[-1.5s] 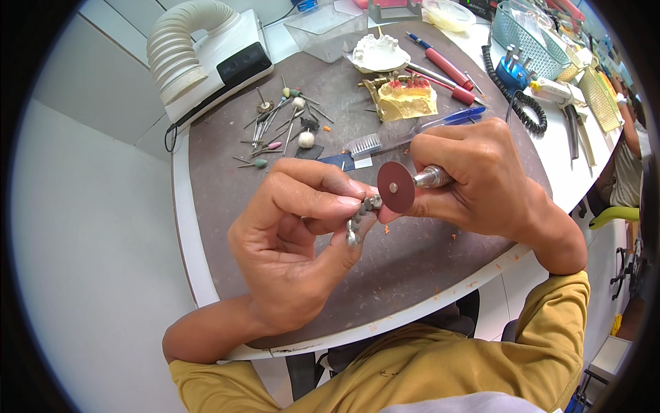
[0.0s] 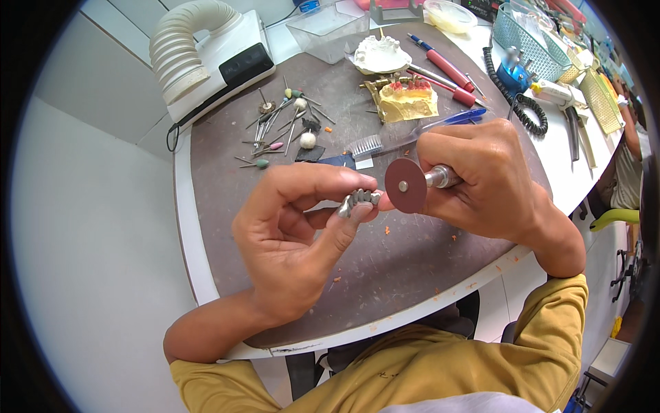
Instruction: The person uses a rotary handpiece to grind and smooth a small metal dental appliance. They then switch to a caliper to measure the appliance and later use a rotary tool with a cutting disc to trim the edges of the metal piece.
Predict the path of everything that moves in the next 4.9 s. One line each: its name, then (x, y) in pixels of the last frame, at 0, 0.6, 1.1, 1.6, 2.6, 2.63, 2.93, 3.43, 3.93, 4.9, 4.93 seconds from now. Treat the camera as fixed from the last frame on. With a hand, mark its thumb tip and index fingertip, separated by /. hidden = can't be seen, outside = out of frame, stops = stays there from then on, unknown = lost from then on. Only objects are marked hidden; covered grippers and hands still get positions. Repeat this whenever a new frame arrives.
metal dental bridge: (357, 198) (365, 216) (367, 218) (366, 220) (366, 224) (366, 224) (365, 224) (366, 218) stops
rotary handpiece with red cutting disc: (439, 177) (430, 186) stops
left hand: (359, 213)/(349, 183) (352, 225)/(355, 206) (356, 224)/(358, 206) (359, 226)/(359, 209) (357, 230)/(357, 213) (357, 230)/(356, 213) (354, 228)/(358, 207) (363, 226)/(353, 211) (357, 224)/(359, 203) stops
right hand: (395, 201)/(442, 176) (397, 217)/(449, 185) (399, 221)/(445, 185) (399, 221)/(446, 184) (397, 219)/(446, 184) (397, 219)/(446, 184) (397, 220)/(443, 183) (398, 219)/(447, 184) stops

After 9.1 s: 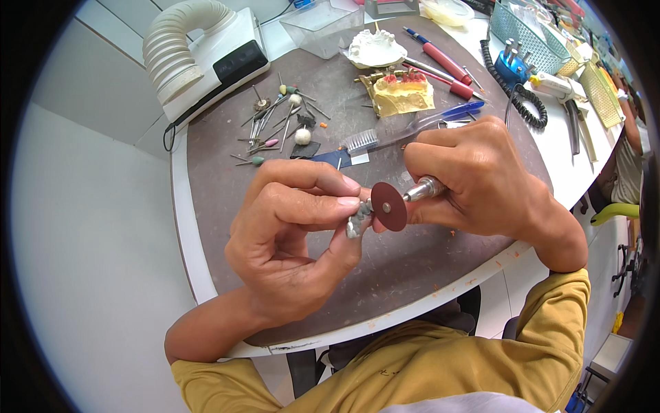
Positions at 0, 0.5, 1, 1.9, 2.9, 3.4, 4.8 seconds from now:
metal dental bridge: (359, 218) (360, 216) (361, 216) (357, 190) (355, 184) (351, 183) (357, 192)
rotary handpiece with red cutting disc: (427, 188) (431, 181) (428, 180) (440, 172) (439, 171) (438, 171) (425, 176)
left hand: (360, 228)/(348, 210) (360, 227)/(348, 207) (355, 221)/(349, 204) (353, 199)/(343, 173) (348, 193)/(348, 168) (342, 198)/(338, 168) (345, 219)/(337, 191)
right hand: (398, 219)/(439, 180) (401, 212)/(444, 176) (399, 210)/(447, 176) (393, 203)/(444, 174) (395, 196)/(441, 171) (398, 192)/(436, 168) (390, 220)/(441, 177)

